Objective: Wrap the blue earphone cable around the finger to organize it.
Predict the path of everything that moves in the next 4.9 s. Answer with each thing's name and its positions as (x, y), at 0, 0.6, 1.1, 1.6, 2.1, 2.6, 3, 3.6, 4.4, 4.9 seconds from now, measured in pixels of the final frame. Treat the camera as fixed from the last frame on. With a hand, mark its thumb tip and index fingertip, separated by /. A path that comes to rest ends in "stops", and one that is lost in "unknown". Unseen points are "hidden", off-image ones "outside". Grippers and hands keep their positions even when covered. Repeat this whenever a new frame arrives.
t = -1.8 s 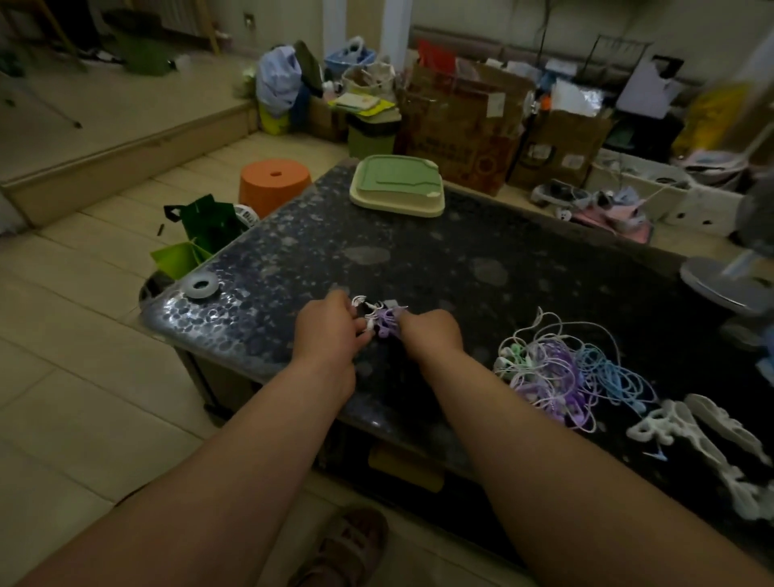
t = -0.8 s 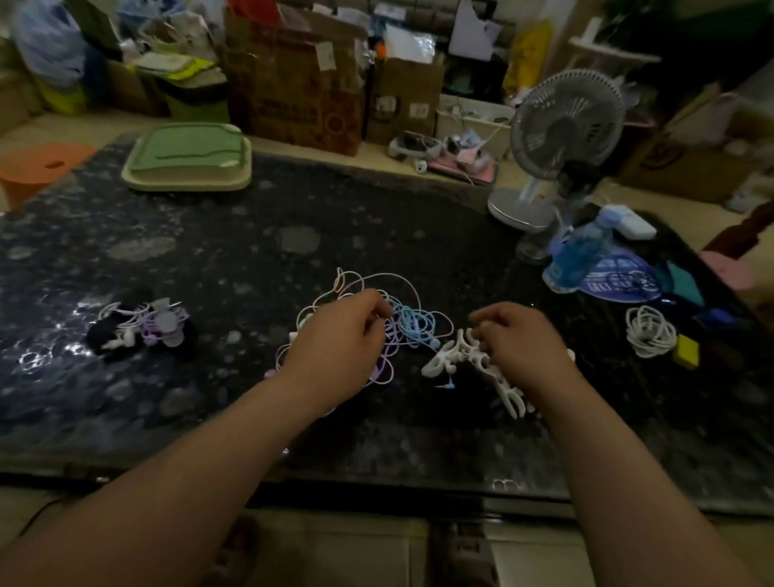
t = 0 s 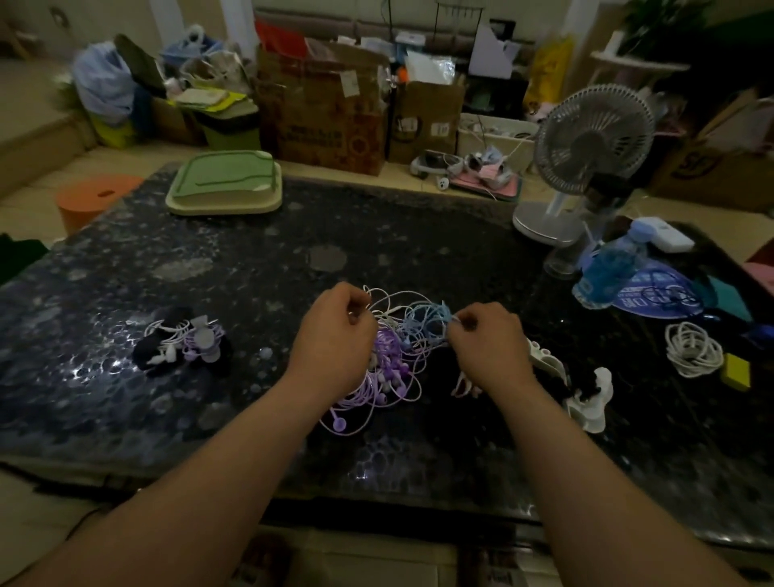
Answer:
blue earphones: (426, 322) (457, 302) (426, 315) (378, 309) (414, 317) (382, 317) (405, 344) (408, 351) (400, 354) (365, 318)
tangle of purple, white and green earphones: (379, 359) (393, 382) stops
left hand: (364, 307)/(370, 297) (424, 308)/(451, 309) (401, 316)/(419, 317) (357, 309)/(354, 319) (419, 334)/(423, 329) (373, 307)/(382, 318) (397, 348)/(423, 334) (385, 351)/(386, 369) (366, 324)/(380, 327) (340, 295)/(357, 281)
right hand: (456, 321)/(453, 333) (459, 313)/(446, 310) (492, 332)/(467, 345) (471, 346)/(505, 397) (425, 355)/(423, 391) (493, 336)/(523, 362) (457, 346)/(443, 381) (505, 360)/(483, 364) (458, 358)/(458, 442) (458, 396)/(418, 401)

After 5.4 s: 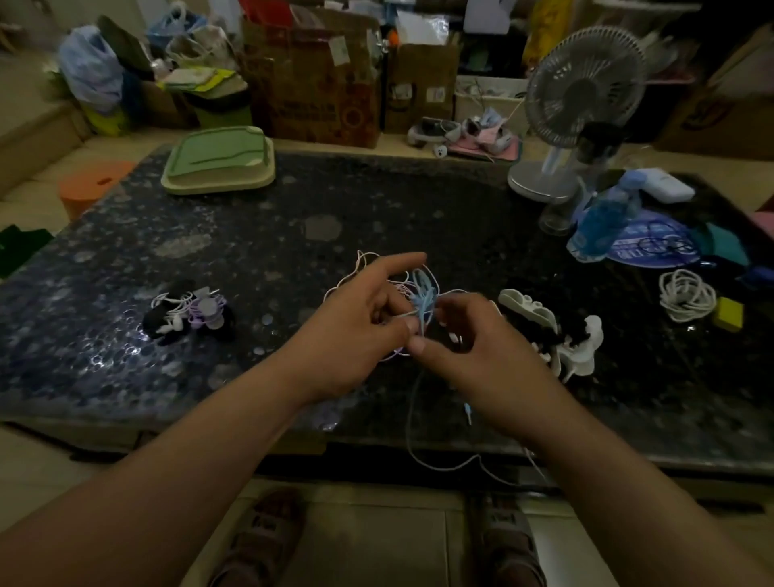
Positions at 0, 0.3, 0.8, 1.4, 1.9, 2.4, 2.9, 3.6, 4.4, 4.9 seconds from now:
blue earphones: (422, 299) (416, 303) (389, 324) (429, 292) (381, 271) (388, 288) (431, 375) (398, 320) (375, 298) (421, 299)
left hand: (414, 322)/(420, 254) (395, 309)/(399, 246) (369, 295)/(388, 298) (373, 294)/(384, 303) (364, 261)/(382, 267) (378, 278)/(383, 291) (420, 301)/(439, 316) (355, 257)/(386, 312) (304, 245)/(291, 263) (357, 284)/(340, 319)
right hand: (404, 338)/(424, 305) (450, 315)/(437, 332) (414, 388)/(400, 390) (515, 291)/(533, 311) (389, 416)/(402, 396) (421, 328)/(429, 369) (438, 306)/(434, 340) (425, 286)/(386, 350) (490, 266)/(456, 341) (504, 265)/(533, 305)

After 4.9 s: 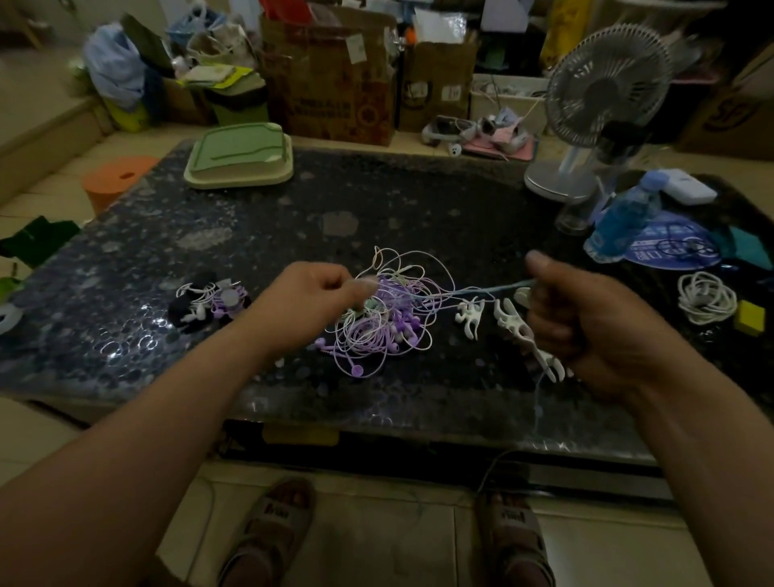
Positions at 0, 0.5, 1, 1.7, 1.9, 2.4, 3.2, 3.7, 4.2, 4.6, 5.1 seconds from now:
blue earphones: (441, 293) (433, 300) (387, 356) (432, 308) (429, 303) (457, 319) (432, 294) (430, 303) (441, 357) (459, 338) (449, 320)
left hand: (378, 277)/(361, 311) (364, 323)/(333, 349) (402, 340)/(414, 355) (433, 319)/(459, 289) (425, 317)/(444, 281) (432, 337)/(445, 341) (427, 302)/(446, 272) (422, 318)/(437, 275) (429, 363)/(463, 354) (442, 361)/(480, 329) (438, 327)/(477, 304)
right hand: (526, 260)/(554, 300) (538, 259)/(556, 293) (417, 326)/(426, 352) (454, 318)/(430, 321) (451, 331)/(437, 349) (530, 269)/(517, 279) (448, 330)/(445, 347) (442, 335)/(440, 344) (453, 342)/(446, 336) (475, 300)/(468, 303) (458, 300)/(440, 317)

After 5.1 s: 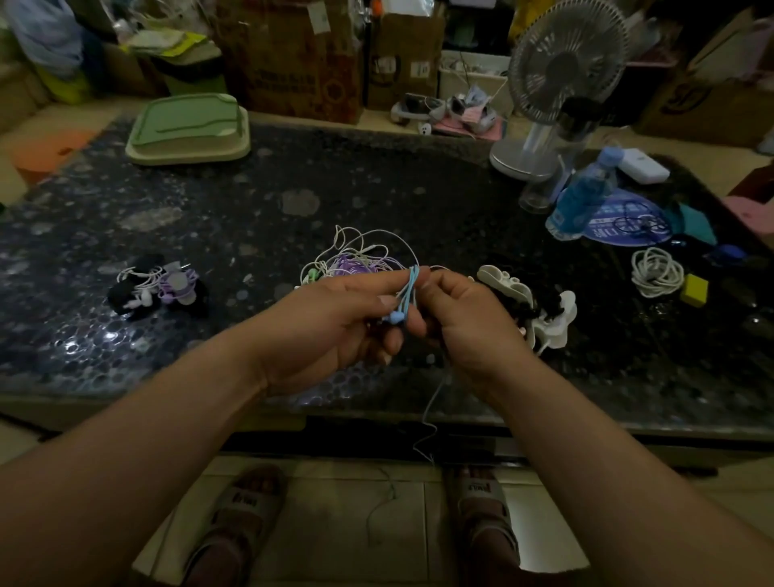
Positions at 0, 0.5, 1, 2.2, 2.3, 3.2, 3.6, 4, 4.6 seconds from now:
blue earphones: (405, 298) (409, 297) (368, 286) (379, 276) (381, 277) (414, 328) (426, 315) (389, 287) (437, 327)
left hand: (393, 305)/(432, 280) (396, 315)/(428, 275) (357, 293)/(379, 254) (368, 290)/(381, 247) (372, 293)/(383, 248) (405, 343)/(437, 303) (427, 335)/(451, 294) (380, 314)/(400, 270) (422, 361)/(461, 321)
right hand: (415, 277)/(397, 295) (424, 267)/(407, 282) (385, 317)/(386, 336) (382, 330)/(378, 346) (375, 336)/(371, 351) (418, 299)/(427, 304) (434, 280)/(427, 293) (394, 330)/(401, 352) (430, 297)/(426, 309)

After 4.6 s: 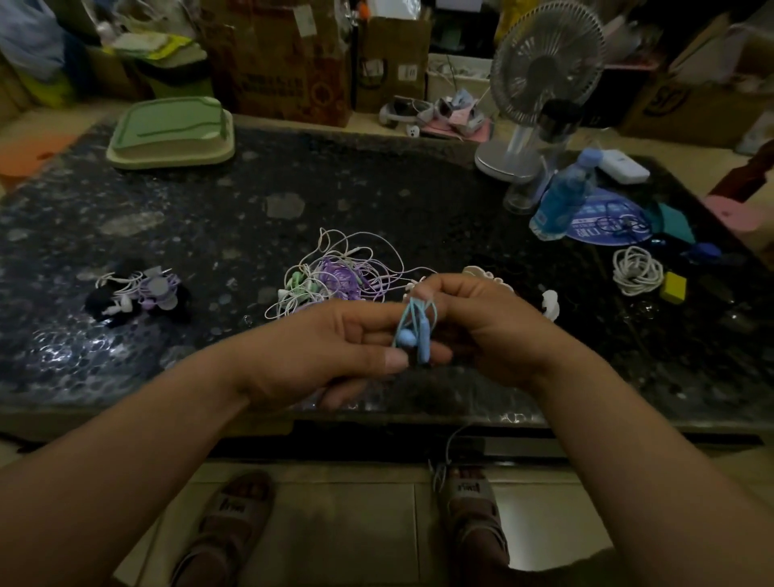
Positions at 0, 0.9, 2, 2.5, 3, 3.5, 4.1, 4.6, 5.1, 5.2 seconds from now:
blue earphones: (416, 328) (382, 292) (407, 329) (369, 281) (375, 306) (388, 334) (410, 321) (427, 314) (371, 293) (381, 317)
left hand: (401, 362)/(440, 321) (371, 325)/(410, 272) (392, 333)/(427, 323) (352, 281)/(389, 270) (356, 327)/(394, 324) (375, 334)/(398, 348) (383, 336)/(430, 322) (408, 333)/(449, 306) (356, 311)/(385, 293) (366, 339)/(388, 330)
right hand: (409, 298)/(405, 310) (391, 298)/(377, 314) (392, 286)/(393, 315) (380, 317)/(363, 333) (386, 319)/(394, 337) (390, 316)/(397, 332) (407, 286)/(408, 291) (411, 290)/(407, 302) (392, 321)/(394, 338) (391, 325)/(399, 340)

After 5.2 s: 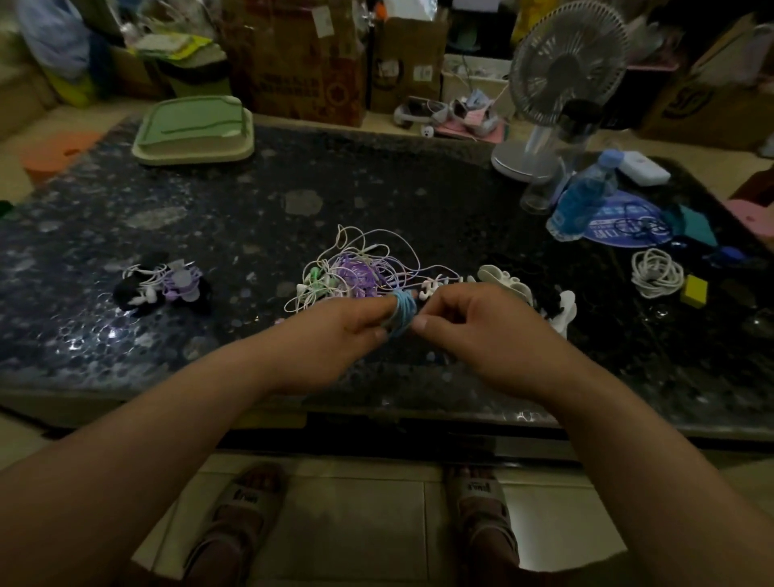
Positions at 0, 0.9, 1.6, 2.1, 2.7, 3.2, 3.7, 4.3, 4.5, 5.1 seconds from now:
blue earphones: (402, 312) (396, 273) (406, 284) (401, 285) (406, 302) (403, 306) (409, 309) (418, 319) (421, 307) (386, 275)
left hand: (386, 334)/(407, 325) (390, 279)/(431, 272) (394, 266)/(408, 310) (392, 267)/(402, 298) (407, 273)/(412, 304) (404, 276)/(411, 305) (409, 284)/(417, 306) (413, 290)/(421, 316) (415, 283)/(421, 306) (373, 252)/(379, 272)
right hand: (412, 320)/(420, 335) (415, 303)/(387, 295) (418, 298)/(403, 300) (416, 300)/(408, 303) (419, 296)/(412, 303) (407, 304)/(406, 317) (413, 312)/(426, 314) (416, 319)/(409, 321) (423, 310)/(406, 308) (427, 295)/(444, 277)

